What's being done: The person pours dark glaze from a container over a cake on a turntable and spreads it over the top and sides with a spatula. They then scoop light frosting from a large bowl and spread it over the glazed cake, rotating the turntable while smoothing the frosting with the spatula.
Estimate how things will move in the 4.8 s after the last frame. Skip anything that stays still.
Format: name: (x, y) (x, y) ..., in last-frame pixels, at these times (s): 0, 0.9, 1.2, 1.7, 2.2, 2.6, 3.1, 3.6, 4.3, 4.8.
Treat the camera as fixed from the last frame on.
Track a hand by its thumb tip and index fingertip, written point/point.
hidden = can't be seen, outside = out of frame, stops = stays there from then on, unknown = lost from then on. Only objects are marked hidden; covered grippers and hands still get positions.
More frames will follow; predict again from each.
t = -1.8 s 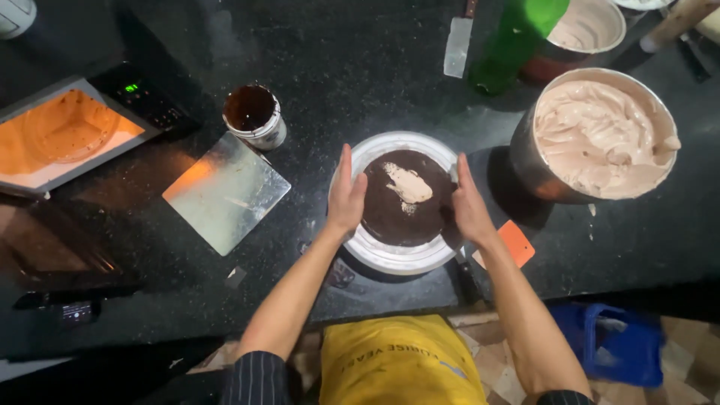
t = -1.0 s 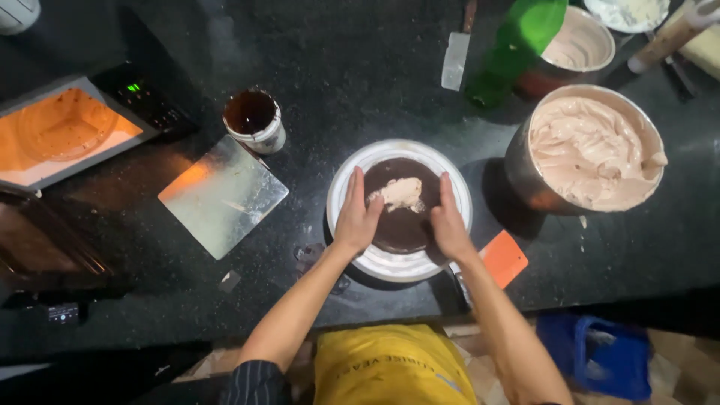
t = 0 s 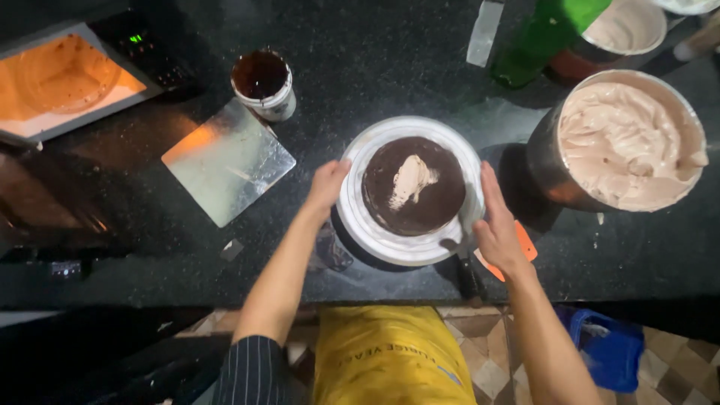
long icing spatula with dark handle: (464, 256) (464, 256) (459, 254) (521, 274) (282, 226) (470, 289) (673, 215) (472, 199) outside outside
crumpled dark grey cloth: (332, 247) (332, 247) (332, 247) (313, 246) (304, 245) (313, 225) stops
large metal bowl of frosting: (621, 143) (621, 143) (621, 143) (621, 143) (621, 143) (621, 143) (621, 143) (621, 143) (599, 148) (612, 159)
left hand: (348, 167)/(351, 174) (348, 232)/(357, 232) (347, 243)/(353, 235) (345, 208)/(332, 179) (296, 227)/(290, 216) (283, 196)/(278, 182) (326, 247)/(318, 236) (321, 259)/(315, 244) (577, 208)/(543, 157) (602, 227)/(558, 159)
right hand: (470, 217)/(480, 171) (484, 256)/(499, 217) (454, 282)/(460, 254) (485, 324)/(501, 314) (335, 283)/(338, 276) (485, 322)/(486, 323) (688, 229)/(698, 225) (508, 228)/(498, 204) outside (699, 164)/(696, 164)

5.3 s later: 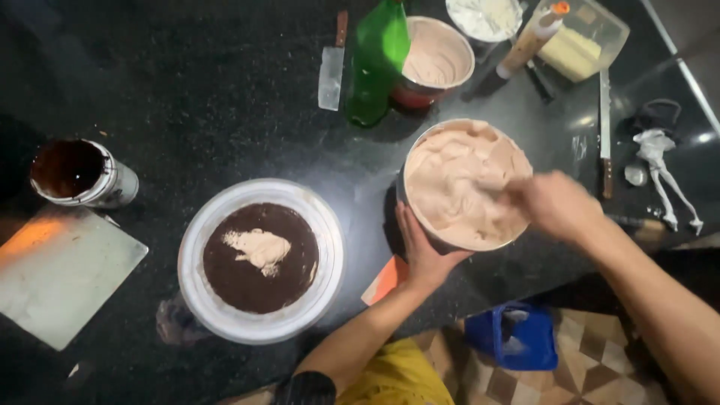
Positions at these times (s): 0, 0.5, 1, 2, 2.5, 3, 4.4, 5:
long icing spatula with dark handle: (503, 195) (508, 209) (512, 221) (579, 282) (533, 239) (487, 286) (304, 255) (294, 290)
left hand: (472, 259)/(407, 213) (468, 264)/(404, 215) (467, 263)/(407, 217) (454, 261)/(406, 218) (455, 262)/(409, 220) (425, 304)/(406, 266) (246, 334)/(255, 326) (255, 333)/(263, 326)
right hand: (505, 224)/(501, 219) (502, 239)/(505, 233) (532, 253)/(515, 239) (587, 287)/(582, 287) (551, 238)/(532, 225) (490, 294)/(478, 285) (329, 302)/(319, 279) (318, 311)/(306, 286)

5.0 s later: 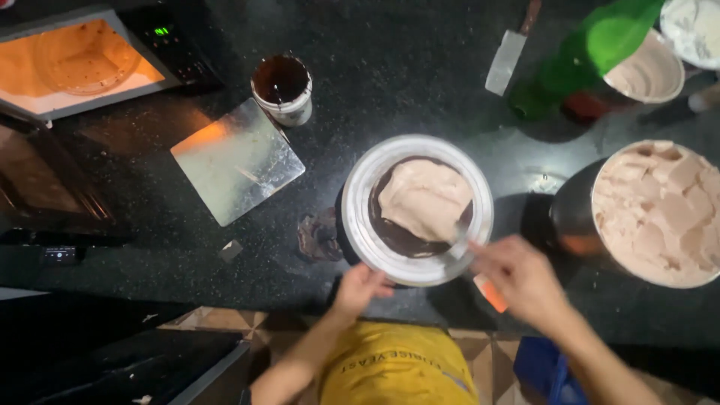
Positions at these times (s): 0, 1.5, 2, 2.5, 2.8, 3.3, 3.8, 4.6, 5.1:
long icing spatula with dark handle: (461, 240) (467, 244) (457, 257) (461, 266) (488, 227) (471, 252) (467, 252) (463, 260) (640, 320)
left hand: (379, 270)/(384, 267) (364, 256)/(370, 259) (376, 270)/(383, 273) (368, 258)/(373, 264) (365, 253)/(371, 254) (392, 281)/(393, 273) (375, 253)/(384, 251) (397, 287)/(402, 288) (360, 264)/(370, 275)
right hand: (480, 265)/(473, 239) (487, 261)/(483, 237) (486, 270)/(480, 252) (472, 290)/(466, 264) (496, 268)/(492, 246) (491, 282)/(486, 258) (489, 282)/(483, 259) (481, 289)/(472, 265) (640, 371)/(656, 340)

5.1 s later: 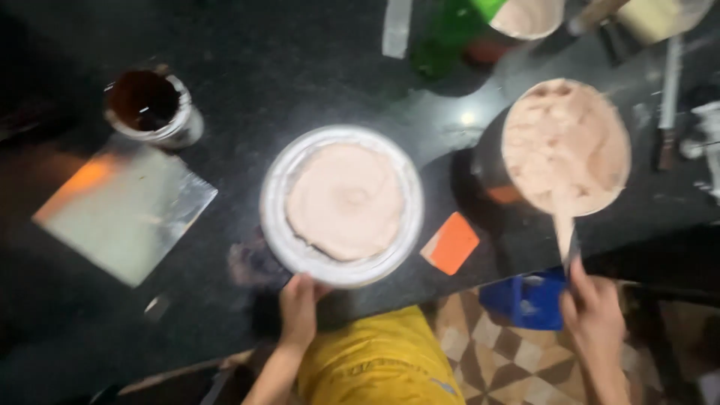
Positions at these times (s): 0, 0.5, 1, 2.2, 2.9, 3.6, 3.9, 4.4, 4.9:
white cake turntable: (342, 206) (318, 212) (331, 208) (339, 202) (339, 201) (338, 201) (334, 201) (340, 198) (335, 209)
round chocolate cake: (344, 201) (314, 210) (327, 204) (344, 192) (342, 191) (337, 198) (332, 198) (342, 193) (338, 195)
long icing spatula with dark handle: (569, 250) (628, 193) (618, 222) (311, 221) (316, 238) (621, 155) (593, 149) (575, 219) (327, 253)
left hand: (306, 276)/(321, 281) (330, 298)/(354, 294) (369, 277)/(372, 268) (333, 263)/(334, 254) (327, 264)/(331, 259) (318, 274)/(322, 266) (316, 272)/(319, 263) (321, 268)/(328, 261) (316, 264)/(326, 259)
right hand: (578, 295)/(585, 265) (654, 199)/(644, 188) (632, 228)/(617, 218) (319, 276)/(311, 261) (317, 279)/(316, 269) (631, 164)/(626, 151) (598, 162)/(584, 145) (567, 204)/(558, 204) (349, 265)/(316, 245)

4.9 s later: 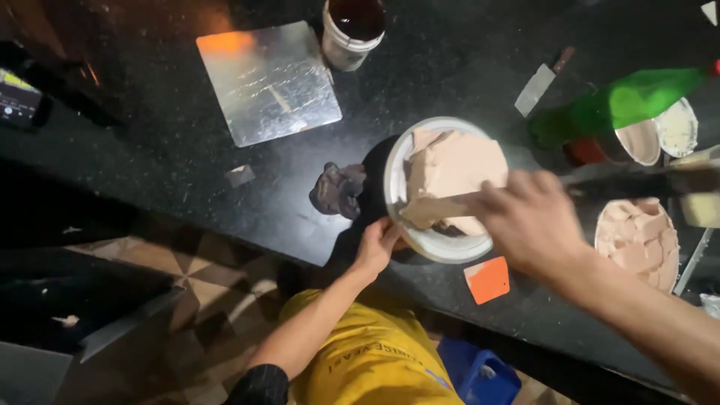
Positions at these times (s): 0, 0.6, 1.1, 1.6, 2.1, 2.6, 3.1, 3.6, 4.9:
white cake turntable: (447, 189) (450, 188) (451, 186) (443, 189) (425, 188) (429, 187) (451, 190) stops
round chocolate cake: (458, 180) (460, 179) (461, 178) (451, 187) (425, 181) (429, 179) (462, 182) (463, 177) (459, 184)
long icing spatula with dark handle: (484, 202) (492, 195) (482, 186) (510, 146) (649, 286) (626, 293) (647, 248) (509, 184) (562, 147)
left hand: (401, 223)/(407, 225) (394, 211)/(399, 214) (397, 209)/(399, 211) (394, 231)/(399, 231) (380, 229)/(384, 228) (386, 231)/(389, 230) (394, 222)/(399, 221) (403, 221)/(408, 222) (401, 237)/(406, 235)
right hand: (500, 221)/(476, 193) (475, 225)/(471, 217) (465, 224)/(467, 215) (543, 172)/(525, 151) (667, 297)/(658, 287) (630, 301)/(626, 295) (653, 271)/(637, 252) (468, 218)/(470, 205) (591, 178)/(569, 155)

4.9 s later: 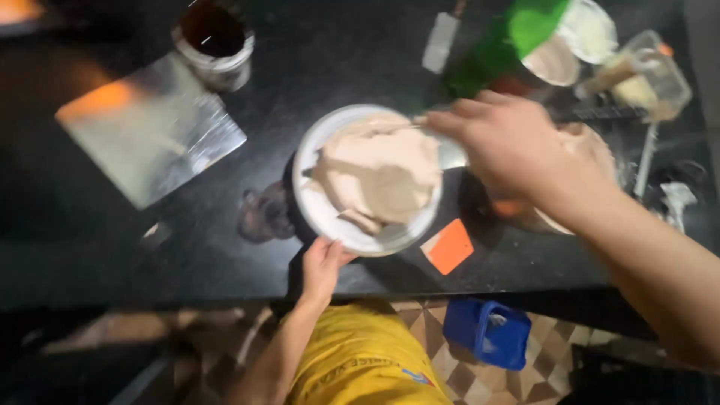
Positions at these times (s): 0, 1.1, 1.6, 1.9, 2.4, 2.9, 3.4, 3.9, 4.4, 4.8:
long icing spatula with dark handle: (425, 120) (579, 173) (385, 169) (356, 152) (359, 171) (350, 169) (369, 199) (359, 189) (344, 186) (361, 193)
left hand: (337, 244)/(344, 239) (332, 234)/(336, 227) (336, 232)/(340, 228) (349, 240)/(351, 237) (332, 227)/(336, 226) (348, 241)/(348, 237) (327, 227)/(332, 225) (335, 235)/(340, 233) (341, 237)/(344, 238) (341, 240)/(343, 238)
right hand: (461, 143)/(435, 126) (589, 193)/(571, 185) (362, 213)/(358, 198) (348, 209)/(349, 198) (362, 219)/(357, 211) (351, 221)/(350, 212) (361, 232)/(363, 223) (355, 231)/(361, 223) (351, 225)/(348, 216) (353, 232)/(348, 215)

